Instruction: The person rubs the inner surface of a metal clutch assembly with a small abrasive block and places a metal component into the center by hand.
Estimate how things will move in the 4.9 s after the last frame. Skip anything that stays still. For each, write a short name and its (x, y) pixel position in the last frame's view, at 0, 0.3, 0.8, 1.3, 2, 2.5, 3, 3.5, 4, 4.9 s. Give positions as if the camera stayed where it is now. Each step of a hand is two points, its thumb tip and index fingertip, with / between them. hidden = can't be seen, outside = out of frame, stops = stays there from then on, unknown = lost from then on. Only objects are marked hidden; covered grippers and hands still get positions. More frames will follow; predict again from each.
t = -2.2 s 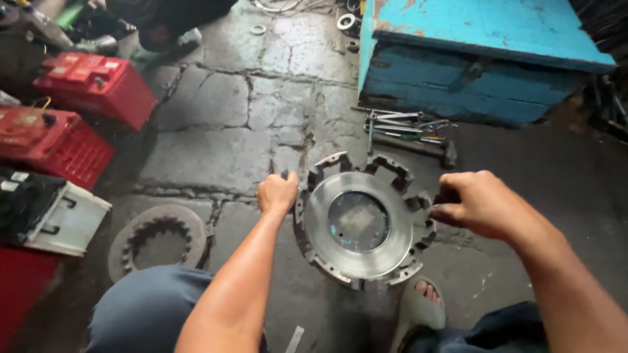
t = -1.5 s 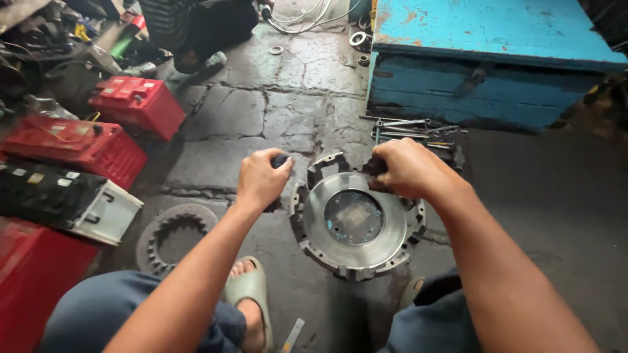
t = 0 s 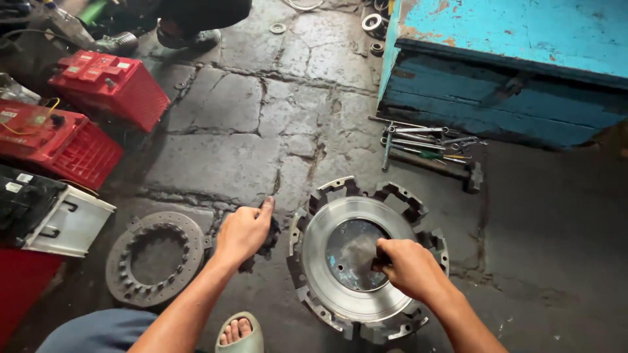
small dark abrasive pad: (381, 259) (378, 257) (375, 255) (380, 258) (378, 271) (357, 291) (348, 296) (339, 290) (368, 275) (369, 291)
dark dirty rag: (267, 236) (267, 218) (284, 215) (292, 221) (294, 219) (299, 220) (298, 220) (297, 221) (298, 220) hidden
left hand: (271, 200)/(262, 227) (277, 211)/(267, 215) (285, 218)/(281, 200) (305, 221)/(294, 215) (302, 215)/(292, 215) (307, 219)/(293, 220) (307, 219)/(297, 219) (307, 218)/(295, 222) (300, 223)/(294, 204) (306, 227)/(290, 231)
right hand: (376, 266)/(381, 252) (372, 263)/(382, 255) (369, 263)/(381, 254) (374, 267)/(385, 257) (381, 283)/(378, 273) (361, 303)/(360, 293) (340, 313)/(338, 305) (329, 306)/(337, 294) (365, 287)/(366, 270) (374, 316)/(379, 294)

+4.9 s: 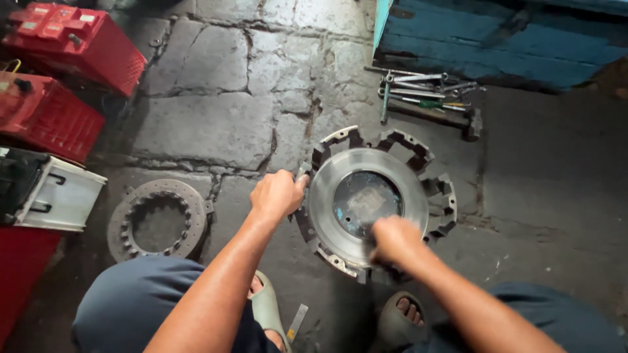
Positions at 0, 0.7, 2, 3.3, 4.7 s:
small dark abrasive pad: (371, 238) (364, 238) hidden (361, 249) hidden
dark dirty rag: hidden (320, 179) (453, 222) hidden (504, 340)
left hand: (307, 178)/(291, 183) (330, 184)/(328, 163) (472, 219)/(450, 114) (555, 248)/(545, 129) (525, 258)/(519, 157)
right hand: (376, 260)/(381, 241) (366, 258)/(376, 238) (362, 258)/(369, 236) (361, 268)/(363, 253) (373, 258)/(384, 244)

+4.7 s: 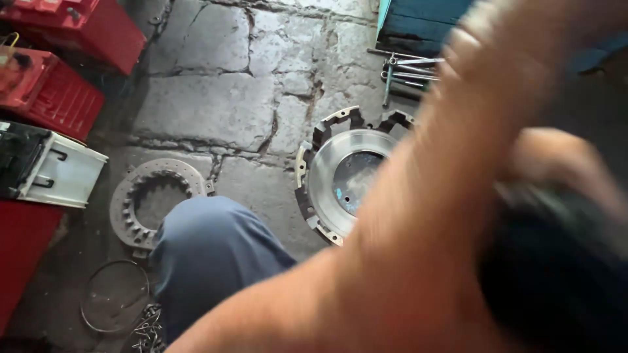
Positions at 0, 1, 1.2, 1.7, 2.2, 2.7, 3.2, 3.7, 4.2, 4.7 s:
small dark abrasive pad: hidden (416, 162) (415, 143) (410, 145) (389, 143) (388, 152) (382, 148) stops
dark dirty rag: (554, 275) (371, 187) (383, 188) stops
left hand: (551, 215)/(556, 105) (383, 161)/(371, 138) (388, 147)/(390, 152) (389, 152)/(397, 147) (370, 153)/(376, 141) (390, 166)/(383, 125) (376, 148)/(377, 118) (376, 152)/(372, 115) (366, 139)/(364, 121) (361, 138)/(359, 123)
right hand: (376, 231)/(388, 218) (404, 173)/(422, 166) (404, 153)/(408, 150) (416, 150)/(418, 139) (383, 168)/(393, 129) (389, 168)/(396, 153) (397, 161)/(397, 151) (398, 152)/(395, 153) (398, 152)/(390, 151) (404, 152)/(392, 148)

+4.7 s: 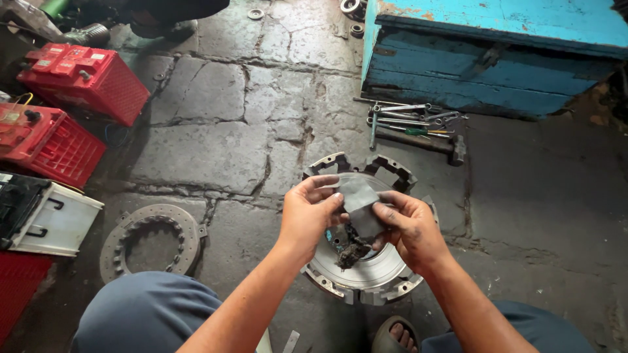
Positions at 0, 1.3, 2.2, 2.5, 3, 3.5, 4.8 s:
small dark abrasive pad: (361, 204) (414, 190) (471, 257) (457, 241) (430, 254) (454, 240) hidden
left hand: (340, 194)/(339, 181) (357, 209)/(351, 183) (329, 219)/(307, 188) (384, 223)/(383, 211) (419, 253)/(417, 239) (392, 259)/(383, 250) (357, 290)/(347, 268)
right hand: (379, 206)/(370, 202) (411, 196)/(407, 190) (473, 265)/(469, 249) (464, 246)/(457, 237) (436, 258)/(423, 248) (453, 242)/(452, 228) (453, 259)/(447, 238)

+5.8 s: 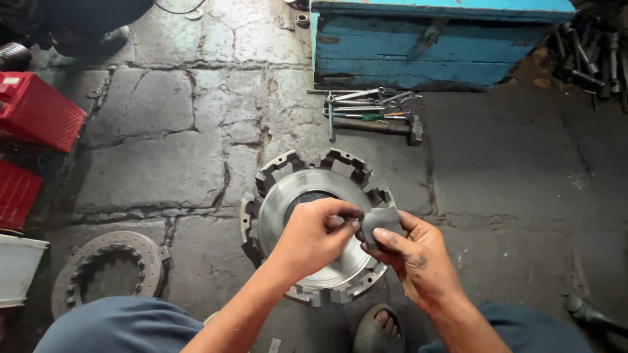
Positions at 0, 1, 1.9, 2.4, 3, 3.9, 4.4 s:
small dark abrasive pad: (381, 225) (377, 232) (410, 260) (410, 213) (424, 222) (410, 215) (410, 206)
dark dirty rag: (321, 233) (321, 233) (321, 233) (321, 233) (321, 233) (321, 233) (342, 237)
left hand: (358, 221)/(359, 212) (352, 268)/(351, 245) (345, 296)/(339, 285) (354, 270)/(351, 254) (304, 210)/(302, 173) (284, 205)/(280, 172) (345, 234)/(335, 228)
right hand: (378, 232)/(372, 218) (392, 246)/(371, 218) (403, 267)/(407, 267) (397, 214)/(405, 219) (411, 215)/(428, 213) (395, 213)/(406, 222) (396, 204)/(408, 211)

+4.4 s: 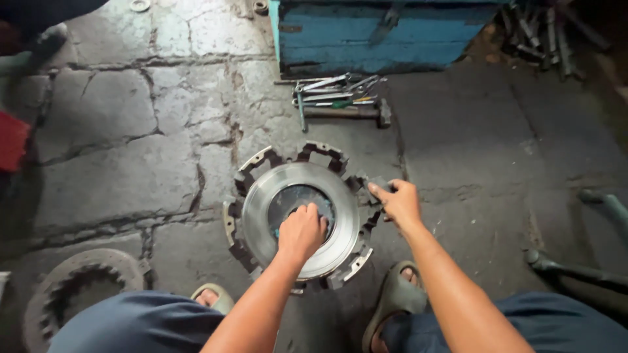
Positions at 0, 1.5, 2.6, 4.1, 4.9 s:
small dark abrasive pad: (382, 187) (389, 202) (384, 210) (376, 202) (384, 209)
dark dirty rag: (322, 225) (314, 234) stops
left hand: (324, 221)/(313, 217) (316, 244)/(314, 216) (315, 240)/(313, 218) stops
right hand: (369, 187)/(380, 192) (378, 203)/(381, 206) (371, 200)/(383, 205) (365, 193)/(378, 198) (368, 203)/(381, 205)

